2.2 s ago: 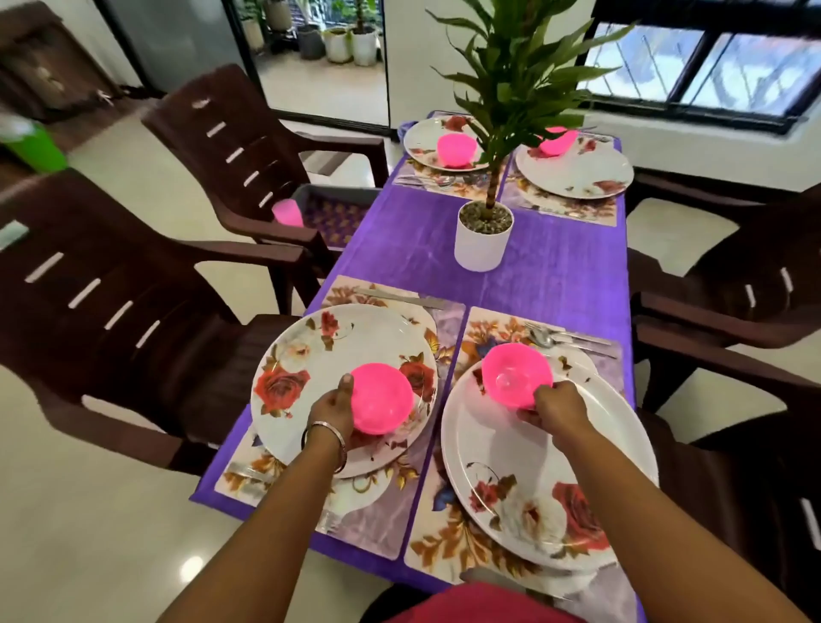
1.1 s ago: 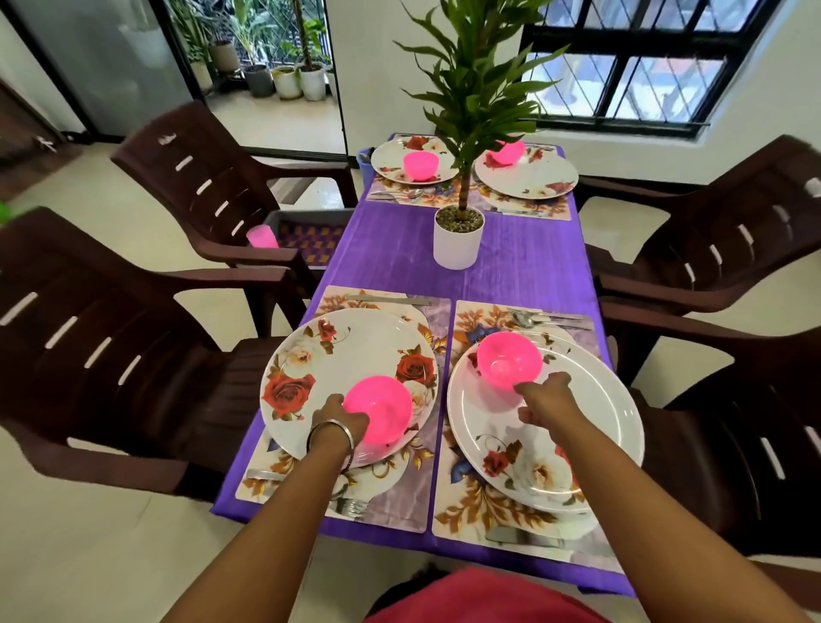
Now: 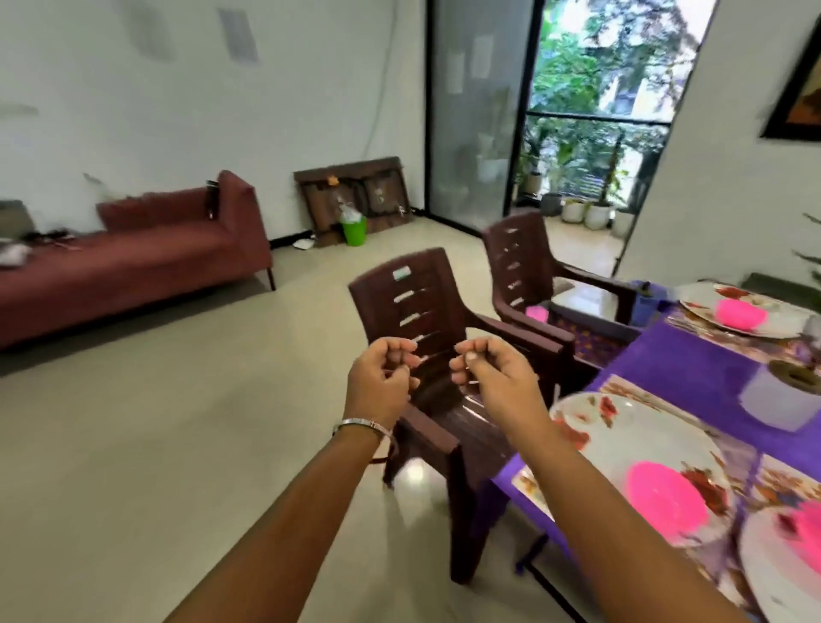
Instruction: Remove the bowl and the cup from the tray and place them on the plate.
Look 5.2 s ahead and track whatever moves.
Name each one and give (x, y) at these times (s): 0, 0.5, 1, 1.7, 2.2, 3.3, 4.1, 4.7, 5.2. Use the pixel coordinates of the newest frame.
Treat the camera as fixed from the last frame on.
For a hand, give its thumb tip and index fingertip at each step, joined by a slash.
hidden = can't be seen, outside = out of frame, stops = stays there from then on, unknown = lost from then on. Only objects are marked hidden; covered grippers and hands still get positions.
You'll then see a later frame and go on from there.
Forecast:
left hand: (399, 371)/(417, 352) (256, 163)/(259, 155) (259, 126)/(260, 119) (330, 136)/(335, 130) (439, 142)/(439, 137) (586, 180)/(589, 177) (596, 252)/(596, 250) (563, 312)/(560, 318) (561, 300)/(566, 312)
right hand: (468, 356)/(455, 355) (293, 162)/(277, 158) (279, 121)/(269, 117) (344, 131)/(339, 128) (450, 142)/(447, 139) (592, 186)/(591, 177) (583, 255)/(584, 251) (555, 311)/(534, 323) (554, 302)/(540, 310)

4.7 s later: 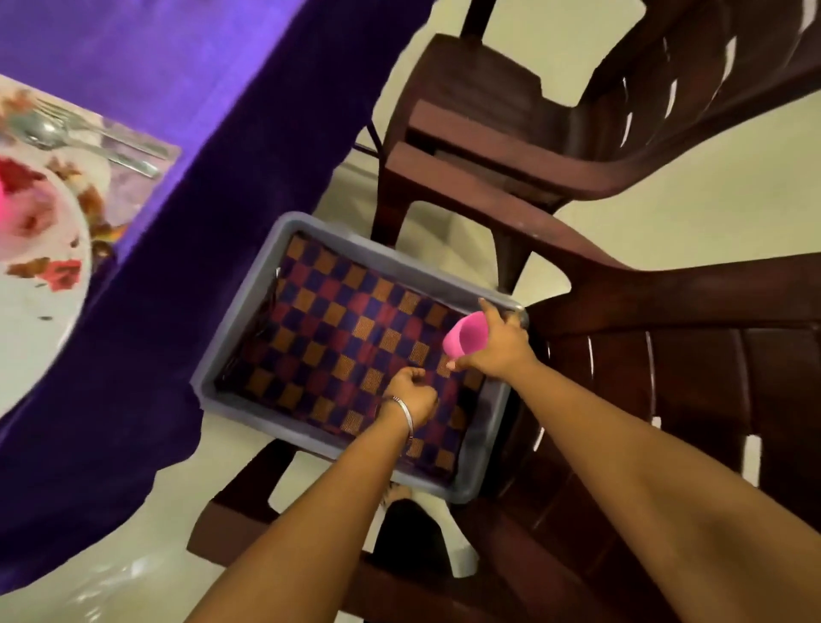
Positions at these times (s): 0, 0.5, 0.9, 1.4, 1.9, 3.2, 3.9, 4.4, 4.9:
translucent pink cup: (467, 337) (467, 360) (453, 454) outside hidden outside outside stops
left hand: (426, 398)/(427, 378) (444, 412)/(419, 374) (519, 556)/(424, 394) unknown
right hand: (447, 365)/(484, 298) (463, 373)/(487, 329) (439, 550)/(439, 425) unknown

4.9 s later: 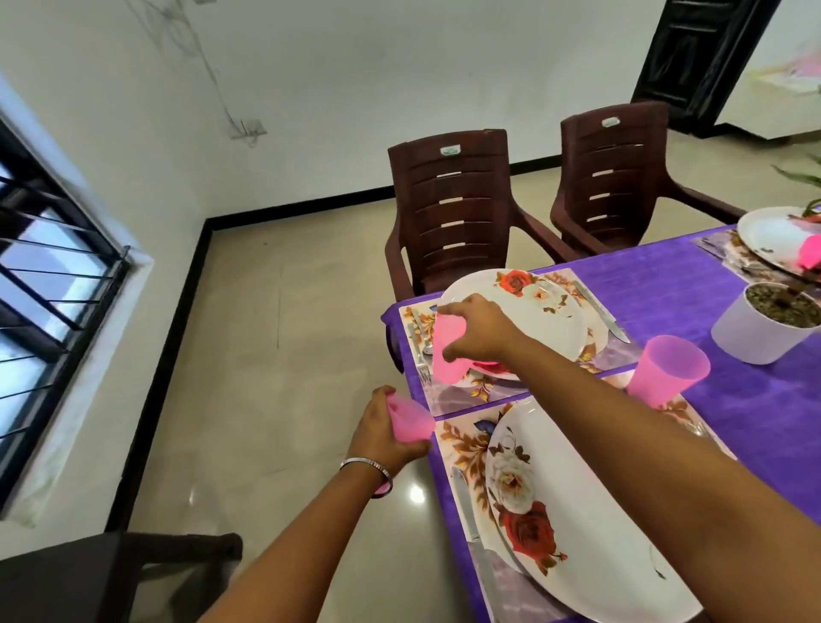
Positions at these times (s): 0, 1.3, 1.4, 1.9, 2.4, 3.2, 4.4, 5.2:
translucent pink cup: (450, 348) (461, 374) stops
translucent pink cup: (409, 419) outside outside hidden hidden hidden outside outside
right hand: (443, 355)/(440, 306) outside unknown

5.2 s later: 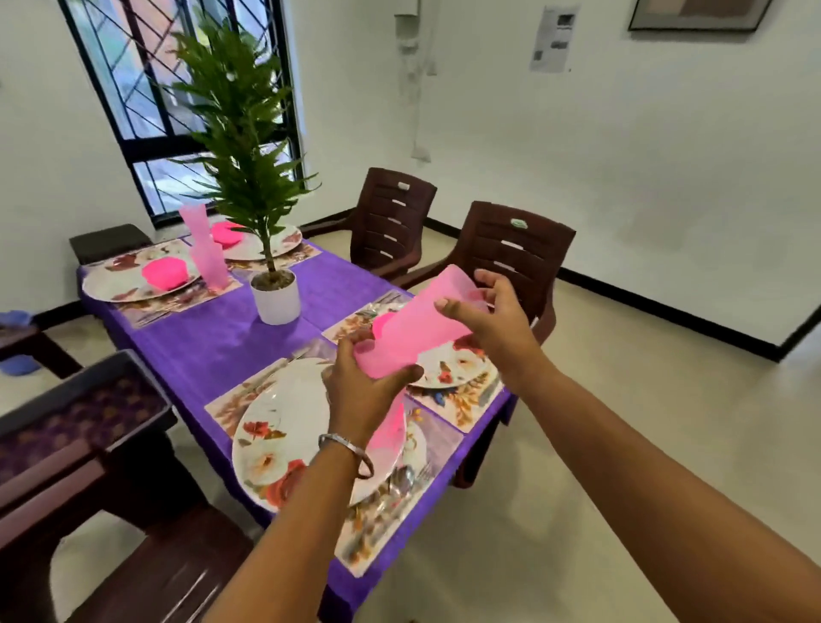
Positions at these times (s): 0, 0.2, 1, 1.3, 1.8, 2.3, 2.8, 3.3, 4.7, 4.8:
translucent pink cup: (435, 312) (448, 317) (457, 381) (457, 379) (456, 384) (456, 384) (456, 384) (451, 375) (342, 318) (346, 314)
translucent pink cup: (385, 356) (375, 323) (382, 325) (373, 320) (317, 309) (315, 318) (316, 322) (314, 318) (325, 298) (341, 294)
left hand: (422, 367)/(374, 335) (408, 325)/(363, 297) (402, 339)/(364, 309) (390, 334)/(352, 304) (335, 323)/(295, 301) (333, 333)/(294, 310) (332, 336)/(294, 313) (331, 329)/(290, 307) (345, 317)/(304, 288) (362, 312)/(316, 280)
right hand: (437, 304)/(473, 273) (441, 322)/(468, 278) (448, 395)/(461, 351) (436, 381)/(456, 336) (400, 344)/(414, 314) (397, 340)/(409, 313) (417, 372)/(428, 334) (438, 377)/(435, 340) (343, 322)/(330, 277) (354, 331)/(342, 278)

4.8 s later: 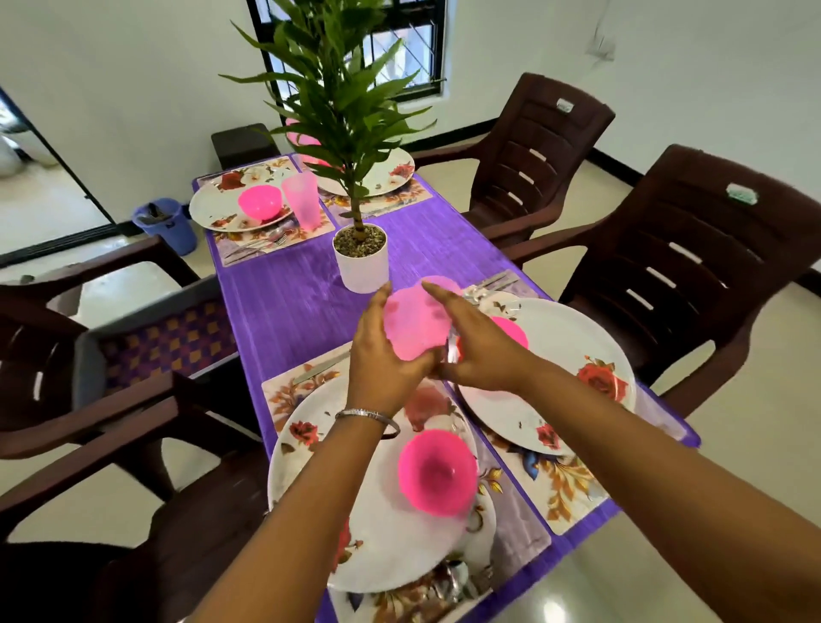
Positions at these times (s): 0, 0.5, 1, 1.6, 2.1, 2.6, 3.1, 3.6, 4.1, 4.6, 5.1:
translucent pink cup: (416, 324) (531, 464) (528, 519) stops
left hand: (443, 350)/(389, 286) (480, 453)/(457, 421) (451, 543)/(428, 488) outside/(354, 571) unknown
right hand: (426, 371)/(428, 286) (517, 510)/(547, 419) (519, 568)/(548, 475) outside/(463, 541) unknown

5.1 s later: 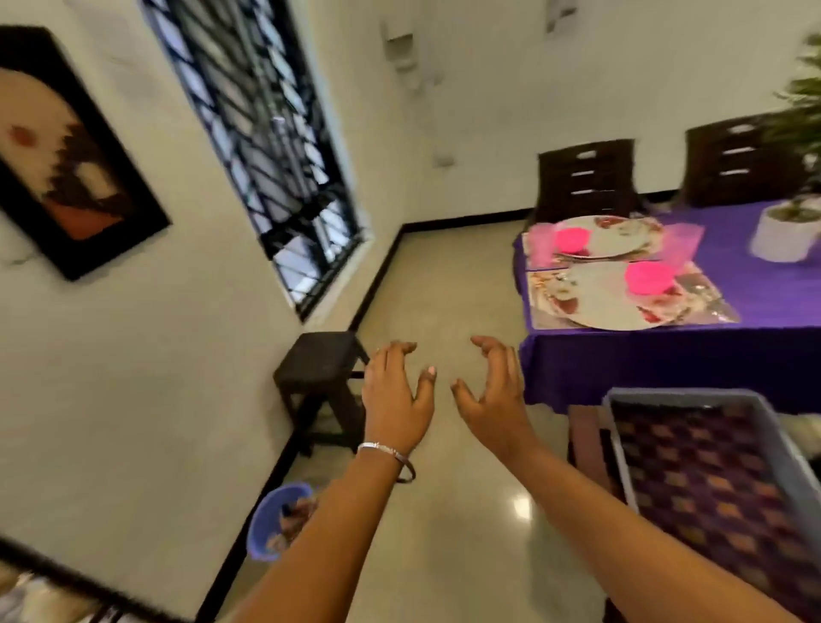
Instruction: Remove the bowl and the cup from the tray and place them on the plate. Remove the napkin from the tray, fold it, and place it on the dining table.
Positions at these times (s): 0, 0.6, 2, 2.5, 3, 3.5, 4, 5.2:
purple and orange checkered napkin: (712, 495) (712, 495) (711, 472) (707, 465) (720, 481) (740, 473) (660, 346) (253, 54)
left hand: (430, 366)/(415, 351) (654, 359)/(650, 343) (616, 429)/(612, 426) (617, 431)/(612, 427) (617, 429)/(614, 427) (645, 430)/(664, 393) (682, 227)/(684, 211) outside
right hand: (458, 384)/(470, 341) (665, 378)/(699, 357) (620, 413)/(632, 414) (628, 402)/(623, 405) (653, 412)/(670, 427) (712, 398)/(710, 409) (679, 198)/(688, 202) outside

